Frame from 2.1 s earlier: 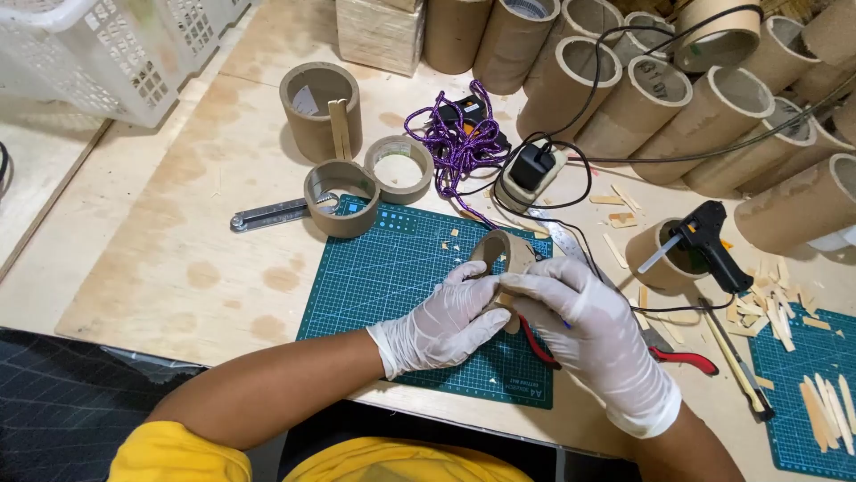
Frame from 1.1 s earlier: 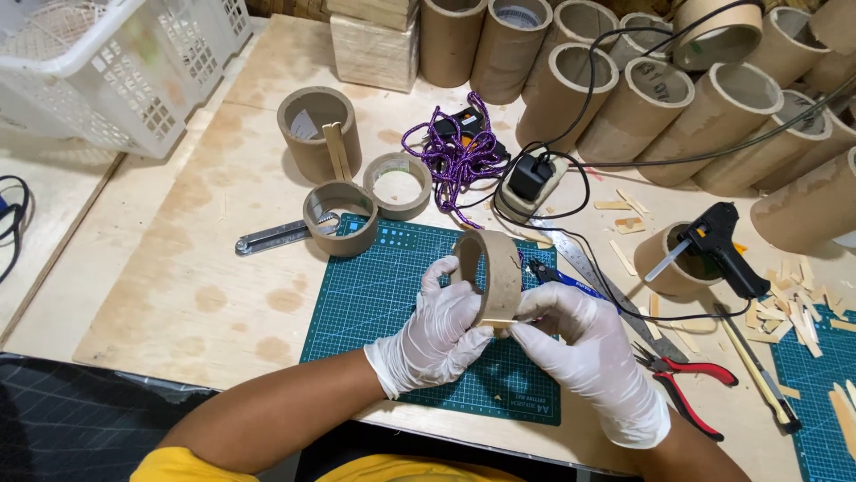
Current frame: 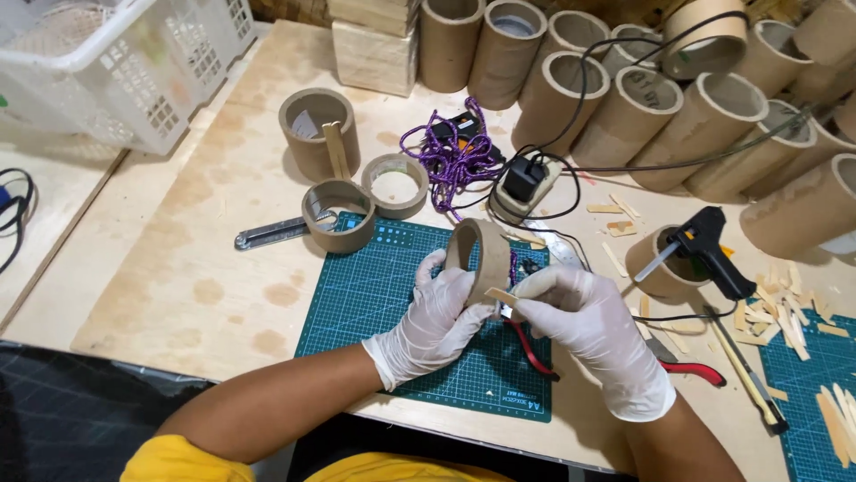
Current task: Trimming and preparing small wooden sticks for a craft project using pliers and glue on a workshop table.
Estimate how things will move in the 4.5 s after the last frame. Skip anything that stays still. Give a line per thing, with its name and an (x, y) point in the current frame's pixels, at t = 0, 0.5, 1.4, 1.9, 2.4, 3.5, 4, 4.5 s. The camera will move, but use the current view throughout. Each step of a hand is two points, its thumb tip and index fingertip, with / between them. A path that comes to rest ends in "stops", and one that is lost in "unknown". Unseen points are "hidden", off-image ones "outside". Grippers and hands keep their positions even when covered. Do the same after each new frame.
narrow cardboard ring: (477, 265) (481, 265) (430, 252) (409, 256) stops
short flat wooden stick: (503, 297) (495, 297) (537, 259) (529, 301) (498, 240) (499, 239) (503, 251) (503, 255)
blue-handled cutting pliers: (534, 272) (534, 272) (534, 272) (534, 272) (534, 272) (567, 269) (535, 293) (530, 290)
left hand: (501, 308)/(492, 297) (497, 309)/(493, 287) (467, 291)/(442, 280) (536, 295)/(544, 245) (494, 233)/(494, 207) (490, 242)/(493, 210) (500, 253)/(502, 230) (497, 254)/(500, 234)
right hand: (515, 305)/(517, 294) (505, 303)/(513, 292) (542, 266)/(549, 254) (533, 287)/(533, 273) (575, 311)/(548, 265) (573, 287)/(557, 242) (538, 315)/(522, 269) (539, 312)/(521, 269)

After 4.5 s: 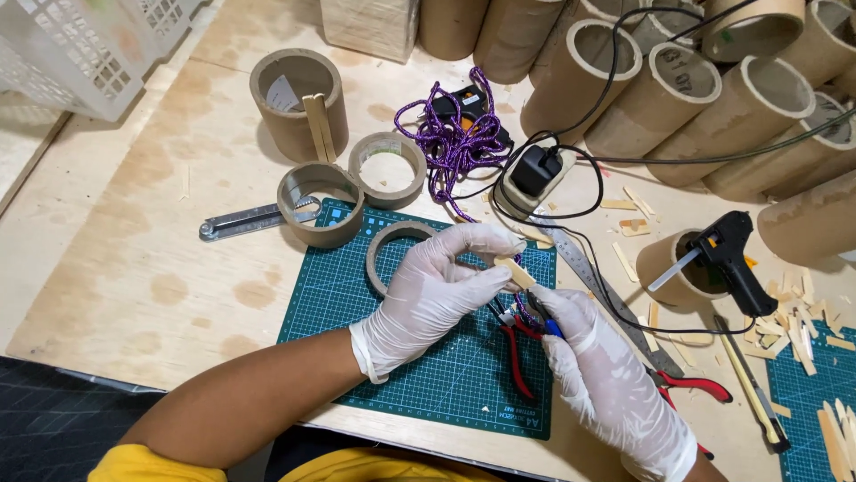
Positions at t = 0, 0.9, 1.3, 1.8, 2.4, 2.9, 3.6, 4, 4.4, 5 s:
short flat wooden stick: (515, 273) (517, 271) (515, 275) (515, 278) (513, 278) (508, 269) (512, 273) (509, 266) (511, 282) (525, 308)
blue-handled cutting pliers: (548, 321) (552, 315) (549, 321) (547, 322) (549, 324) (542, 318) (546, 318) (548, 324) (596, 320) (581, 341)
left hand: (509, 272)/(513, 247) (516, 287)/(514, 253) (516, 288)/(514, 252) (515, 291)/(513, 256) (514, 291)/(512, 255) (514, 275)/(503, 245) (511, 266)/(510, 267) (502, 253)/(509, 261) (510, 276)/(509, 282) (524, 302)/(528, 301)
right hand: (552, 339)/(533, 286) (552, 329)/(532, 284) (556, 347)/(532, 294) (553, 346)/(530, 297) (538, 335)/(534, 299) (539, 335)/(528, 297) (540, 335)/(527, 299) (540, 338)/(522, 299) (556, 323)/(552, 309) (541, 340)/(523, 339)

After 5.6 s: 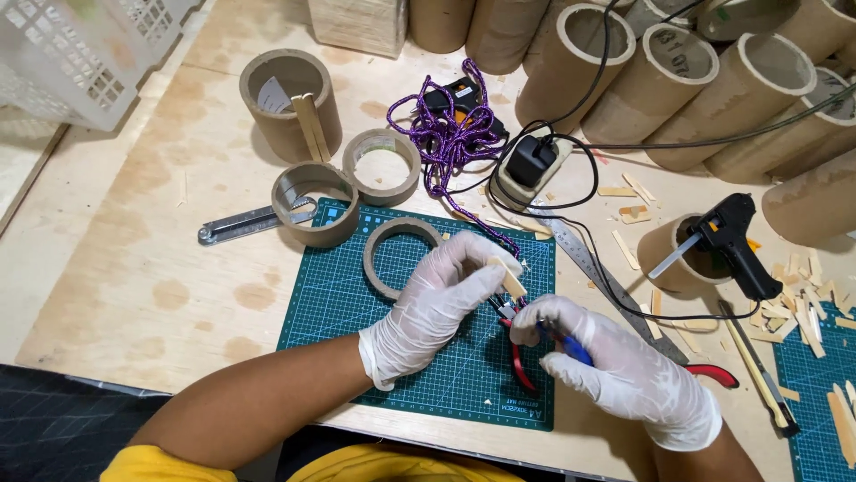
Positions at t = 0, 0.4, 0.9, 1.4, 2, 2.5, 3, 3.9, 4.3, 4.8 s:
short flat wooden stick: (508, 278) (507, 269) (508, 271) (509, 272) (510, 272) (514, 273) (492, 260) (506, 290) stops
blue-handled cutting pliers: (566, 341) (544, 328) (542, 322) (542, 322) (542, 321) (550, 320) (541, 323) (538, 339) stops
left hand: (502, 266)/(510, 268) (498, 260)/(498, 268) (500, 261)/(499, 269) (502, 265)/(499, 272) (502, 264)/(502, 270) (506, 270)/(504, 278) (482, 247)/(494, 257) (503, 279)/(507, 299) stops
right hand: (547, 356)/(519, 327) (528, 337)/(510, 311) (523, 331)/(516, 306) (524, 330)/(514, 306) (523, 333)/(517, 304) (522, 327)/(533, 314) (528, 333)/(512, 316) (525, 351)/(510, 334) (526, 354)/(511, 335) (519, 352)/(528, 334)

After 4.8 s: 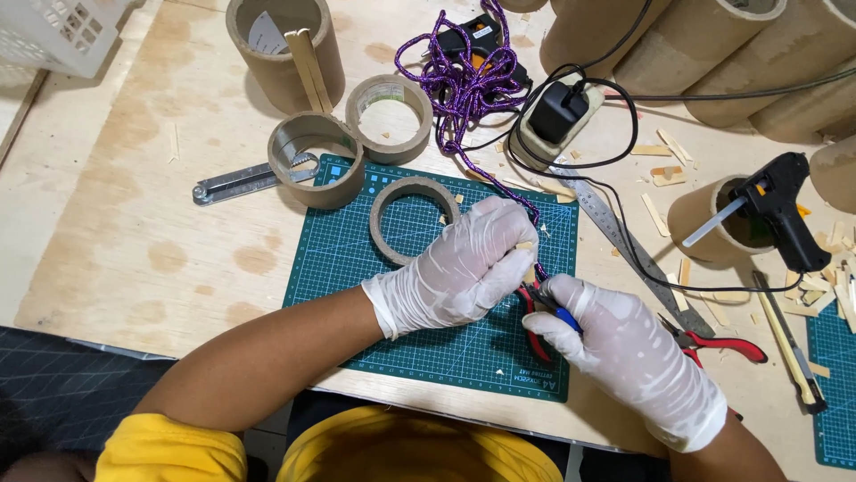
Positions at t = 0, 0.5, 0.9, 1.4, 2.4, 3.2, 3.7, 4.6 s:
left hand: (527, 252)/(526, 269) (525, 253)/(531, 271) (532, 263)/(531, 274) (526, 247)/(533, 266) (528, 253)/(532, 267) (531, 254)/(534, 267) (521, 236)/(532, 252) (522, 243)/(534, 247)
right hand: (532, 323)/(543, 304) (536, 318)/(553, 312) (534, 320)/(528, 301) (539, 320)/(524, 296) (538, 318)/(537, 293) (537, 323)/(553, 296) (549, 316)/(544, 281) (545, 313)/(543, 285)

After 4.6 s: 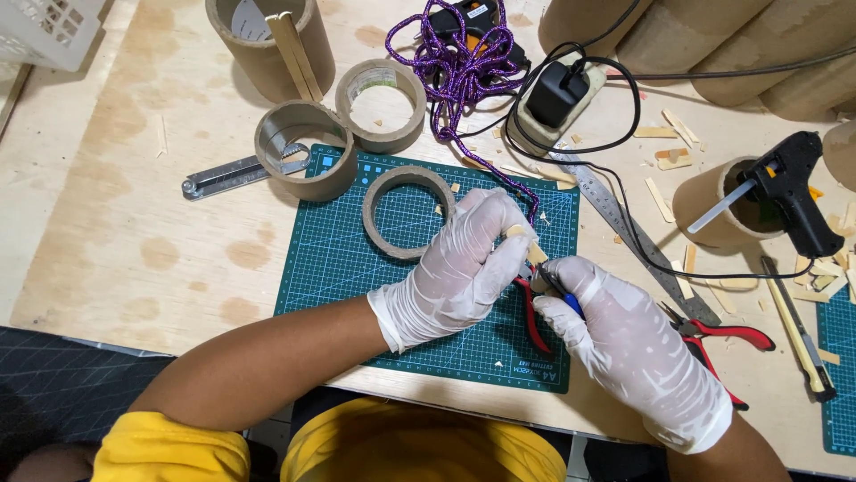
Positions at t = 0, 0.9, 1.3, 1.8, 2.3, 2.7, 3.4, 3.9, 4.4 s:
short flat wooden stick: (528, 245) (527, 241) (529, 252) (527, 245) (524, 248) (526, 261) (514, 221) (532, 237) (531, 240)
left hand: (517, 236)/(530, 239) (515, 233)/(529, 241) (517, 242)/(533, 254) (518, 239)/(531, 250) (512, 237)/(527, 254) (510, 245)/(525, 264) (501, 198)/(510, 225) (526, 220)/(534, 246) (522, 225)/(534, 247)
right hand: (543, 306)/(542, 277) (533, 289)/(557, 293) (534, 300)/(556, 302) (537, 303)/(552, 297) (529, 297)/(544, 280) (517, 295)/(543, 302) (538, 291)/(523, 260) (534, 295)/(513, 277) (535, 296)/(526, 273)

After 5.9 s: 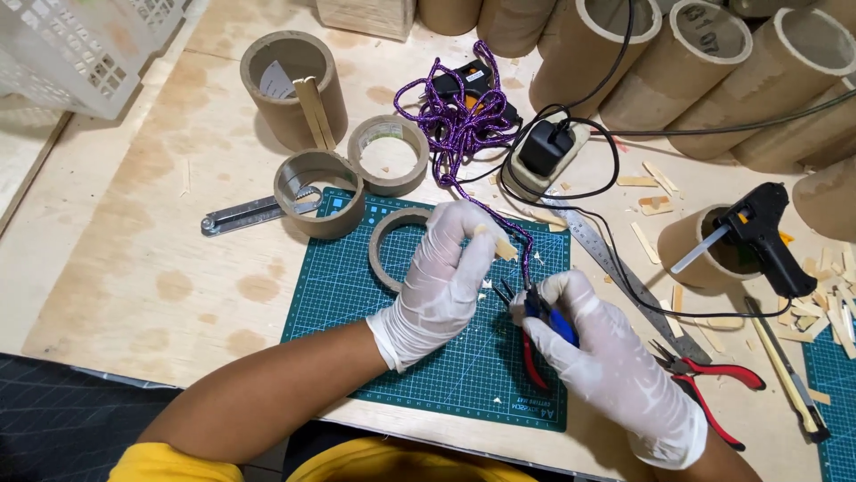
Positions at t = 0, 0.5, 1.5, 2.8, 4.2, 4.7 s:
short flat wooden stick: (499, 244) (512, 262) (524, 277) (523, 278) (522, 285) (523, 289)
blue-handled cutting pliers: (548, 316) (549, 322) (543, 320) (544, 314) (552, 336) (552, 341)
left hand: (478, 240)/(504, 251) (499, 251)/(514, 268) (515, 267)/(525, 284) (513, 268)/(525, 284) (522, 269)/(517, 290) (524, 278)/(519, 295)
right hand: (528, 322)/(540, 310) (540, 327)/(532, 307) (532, 334)/(519, 298) (521, 318)/(541, 321) (532, 351)/(517, 323) (531, 357)/(522, 335)

